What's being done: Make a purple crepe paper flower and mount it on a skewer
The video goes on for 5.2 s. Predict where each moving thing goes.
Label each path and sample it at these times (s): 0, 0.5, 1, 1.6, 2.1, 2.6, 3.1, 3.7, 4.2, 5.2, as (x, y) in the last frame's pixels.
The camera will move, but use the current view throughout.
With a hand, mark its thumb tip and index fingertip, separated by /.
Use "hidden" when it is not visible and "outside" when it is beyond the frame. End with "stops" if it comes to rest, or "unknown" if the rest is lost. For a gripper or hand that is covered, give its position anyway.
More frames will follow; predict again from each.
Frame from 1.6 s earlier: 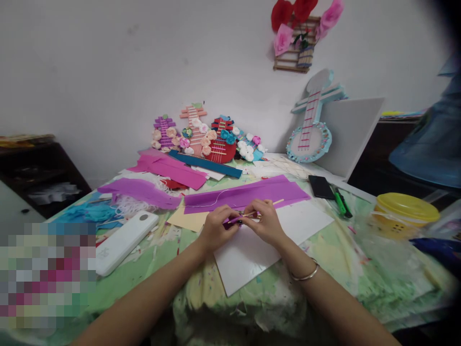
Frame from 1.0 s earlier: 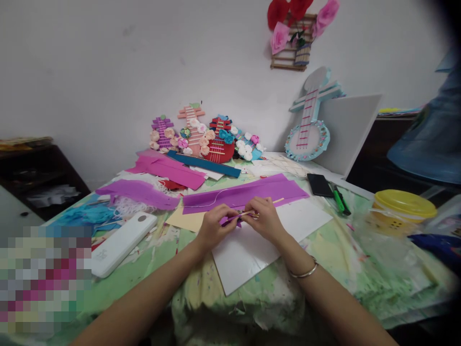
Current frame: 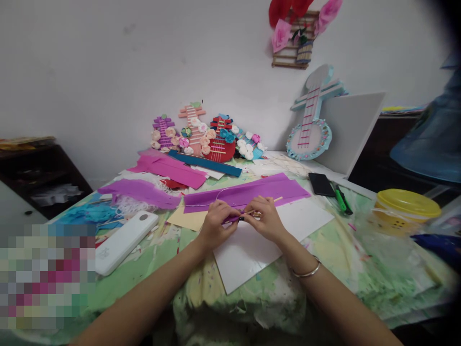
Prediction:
purple crepe paper petals: (233, 220) (233, 221) (232, 221) (236, 221) (236, 223) (237, 229) (238, 231) (238, 232) (237, 232) (232, 236)

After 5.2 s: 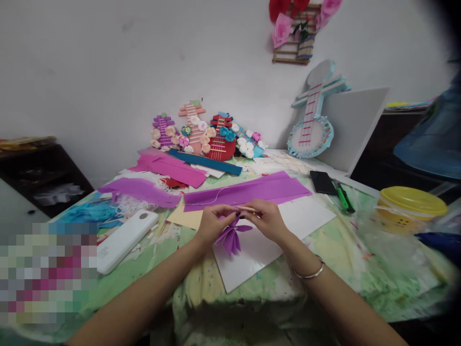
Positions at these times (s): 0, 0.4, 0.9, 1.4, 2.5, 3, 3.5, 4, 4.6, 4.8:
thin wooden skewer: (262, 212) (259, 214) (257, 212) stops
left hand: (239, 214)/(239, 211) (241, 218)/(243, 215) (240, 220)/(244, 215) (242, 221)/(245, 223) (243, 217)/(244, 215) (242, 213)/(243, 213) (241, 213)/(243, 211) (241, 217)/(246, 213) (243, 221)/(245, 213) (242, 223)/(244, 217)
right hand: (242, 213)/(239, 211) (243, 213)/(238, 213) (241, 215)/(237, 209) (243, 214)/(237, 215) (248, 213)/(235, 208) (246, 212)/(236, 209) (247, 210)/(238, 202) (243, 211)/(249, 217) (241, 216)/(252, 214) (240, 218)/(252, 215)

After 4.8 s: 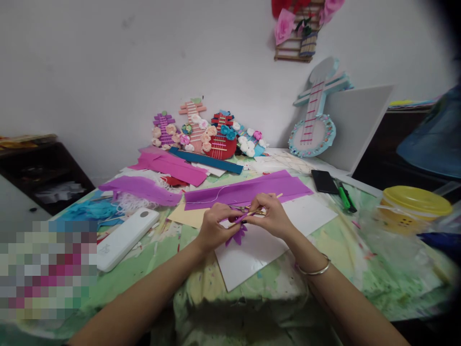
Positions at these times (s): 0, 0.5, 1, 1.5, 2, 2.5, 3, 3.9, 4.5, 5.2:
left hand: (243, 222)/(245, 215) (242, 223)/(245, 220) (244, 223)/(246, 221) (243, 219)/(248, 218) (244, 215)/(248, 217) (243, 211)/(245, 223) (241, 208)/(242, 220) (242, 209)/(242, 214) (240, 216)/(244, 210) (238, 217)/(246, 208)
right hand: (241, 217)/(253, 213) (243, 220)/(255, 216) (244, 214)/(253, 214) (245, 208)/(252, 215) (244, 206)/(256, 215) (245, 206)/(254, 216) (245, 206)/(253, 214) (249, 202)/(247, 214) (247, 206)/(247, 213) (246, 208)/(249, 216)

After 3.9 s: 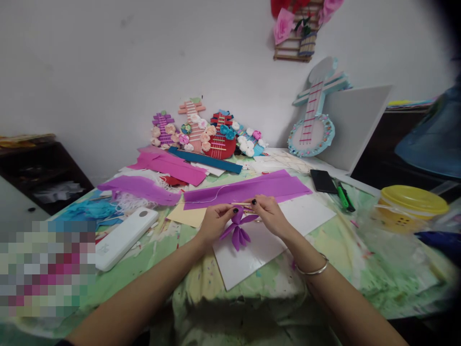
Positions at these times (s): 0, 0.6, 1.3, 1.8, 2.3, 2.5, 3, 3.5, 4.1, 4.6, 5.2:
left hand: (241, 209)/(241, 214) (240, 216)/(244, 209) (238, 217)/(245, 208) (238, 212)/(242, 207) (238, 214)/(242, 213) (238, 215)/(243, 214) (239, 216)/(239, 227) (242, 219)/(246, 213) (243, 218)/(244, 214) (242, 216)/(244, 217) (238, 217)/(244, 213)
right hand: (248, 202)/(247, 214) (246, 206)/(246, 213) (245, 208)/(248, 216) (246, 207)/(244, 213) (243, 209)/(244, 213) stops

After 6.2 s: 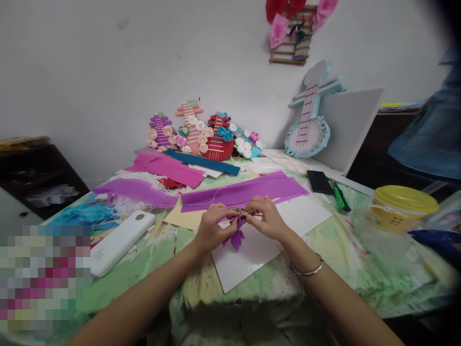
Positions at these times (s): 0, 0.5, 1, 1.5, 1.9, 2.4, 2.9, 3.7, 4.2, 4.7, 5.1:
purple crepe paper petals: (235, 234) (233, 224) (233, 225) (236, 229) (233, 225) (232, 218) (233, 216) (238, 224) (237, 225) (235, 223) (232, 221)
left hand: (237, 219)/(243, 216) (234, 225)/(239, 221) (235, 226)/(238, 224) (234, 227)/(239, 224) (233, 223)/(239, 218) (233, 221)/(234, 204) (232, 219)/(234, 214) (233, 216)/(233, 215) (236, 216)/(231, 215) (234, 214)/(234, 212) (234, 215)/(234, 209)
right hand: (241, 215)/(246, 218) (237, 220)/(246, 217) (237, 221)/(245, 218) (237, 220)/(246, 217) (236, 220)/(245, 216) (237, 215)/(242, 216) (240, 212)/(244, 216) (243, 209)/(247, 214) (241, 210)/(246, 215) (240, 210)/(244, 214) (242, 212)/(237, 213)

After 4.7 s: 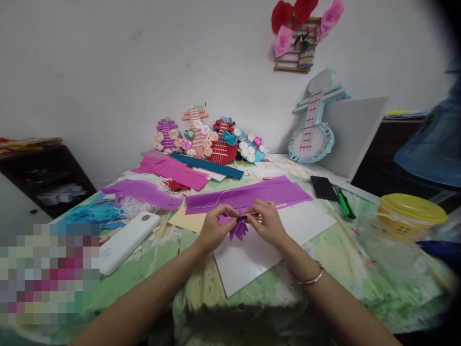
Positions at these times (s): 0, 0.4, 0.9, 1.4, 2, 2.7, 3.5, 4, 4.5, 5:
purple crepe paper petals: (238, 227) (236, 224) (235, 222) (233, 222) (235, 224) (231, 235) (232, 234) (230, 233) (232, 228) (229, 231)
thin wooden skewer: (259, 212) (260, 218) (259, 217) (260, 218) (263, 219) (250, 228) (249, 226) stops
right hand: (244, 214)/(248, 218) (245, 216)/(241, 217) (245, 215)/(242, 216) (242, 216)/(251, 223) (240, 219)/(246, 224) (237, 228)/(243, 231) (238, 228)/(244, 229) (238, 226)/(243, 227) stops

